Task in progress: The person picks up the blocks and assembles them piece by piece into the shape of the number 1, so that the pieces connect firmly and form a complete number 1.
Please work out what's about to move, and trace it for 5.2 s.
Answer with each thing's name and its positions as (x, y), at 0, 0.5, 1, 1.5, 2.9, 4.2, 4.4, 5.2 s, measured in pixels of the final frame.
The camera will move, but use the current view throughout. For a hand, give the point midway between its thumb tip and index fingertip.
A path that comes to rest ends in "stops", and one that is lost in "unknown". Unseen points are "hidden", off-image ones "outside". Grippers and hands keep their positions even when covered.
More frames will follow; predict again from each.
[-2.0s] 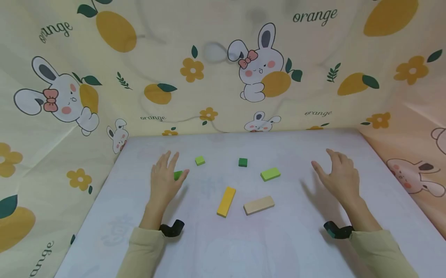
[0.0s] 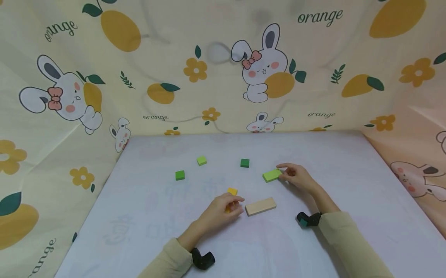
long natural wood block: (261, 206) (261, 206) (261, 206) (261, 206) (251, 217) (247, 216) stops
left hand: (247, 206) (253, 207) (255, 209) (255, 209) (245, 217) (239, 214) stops

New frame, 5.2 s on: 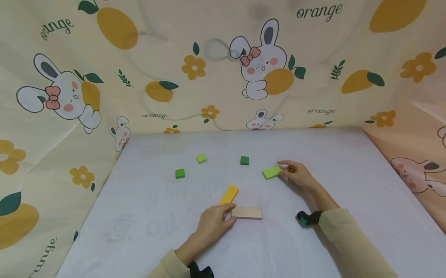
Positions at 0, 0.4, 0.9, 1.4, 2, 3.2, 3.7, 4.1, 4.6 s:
light green rectangular block: (272, 172) (272, 172) (272, 172) (272, 172) (273, 171) (265, 182) (261, 187) (257, 190) (252, 194)
right hand: (282, 168) (279, 172) (278, 173) (278, 173) (278, 172) (271, 182) (266, 188) (262, 191) (257, 195)

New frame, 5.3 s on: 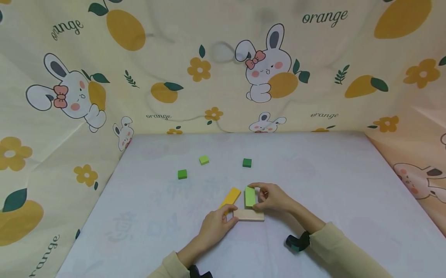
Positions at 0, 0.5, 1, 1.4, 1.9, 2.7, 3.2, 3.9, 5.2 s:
left hand: (242, 214) (242, 214) (242, 214) (242, 214) (242, 214) (242, 213) (242, 213) (237, 208) (231, 198)
right hand: (255, 198) (253, 200) (253, 200) (252, 200) (252, 198) (253, 197) (254, 205) stops

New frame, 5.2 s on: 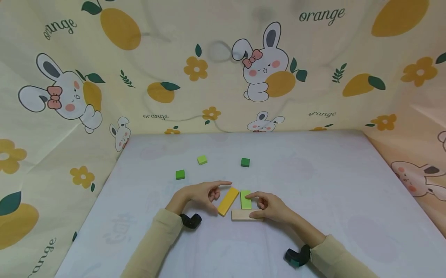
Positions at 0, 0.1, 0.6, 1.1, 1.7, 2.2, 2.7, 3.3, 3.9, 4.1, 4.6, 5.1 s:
long yellow block: (228, 202) (228, 202) (228, 202) (227, 201) (227, 199) (228, 198) (230, 194) (233, 186) (237, 180) (239, 179) (240, 175) (242, 176)
left hand: (229, 198) (229, 198) (230, 200) (230, 200) (229, 198) (230, 196) (232, 192) (235, 184) (240, 180) (241, 179) (243, 175) (244, 175)

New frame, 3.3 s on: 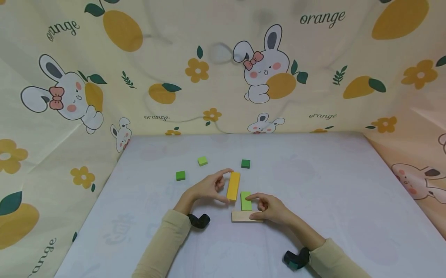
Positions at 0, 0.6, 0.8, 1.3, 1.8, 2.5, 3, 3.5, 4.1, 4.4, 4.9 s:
long yellow block: (233, 187) (238, 181) (239, 180) (241, 177) (243, 177) stops
left hand: (235, 185) (240, 181) (241, 180) (243, 177) (245, 176) stops

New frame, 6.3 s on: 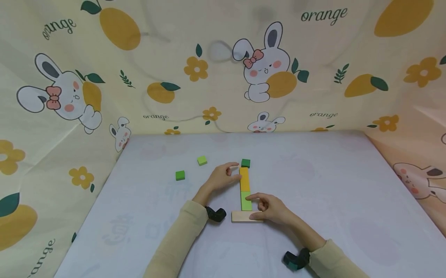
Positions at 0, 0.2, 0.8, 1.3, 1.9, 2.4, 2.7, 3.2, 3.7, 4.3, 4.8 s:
left hand: (245, 170) (244, 166) (245, 160) stops

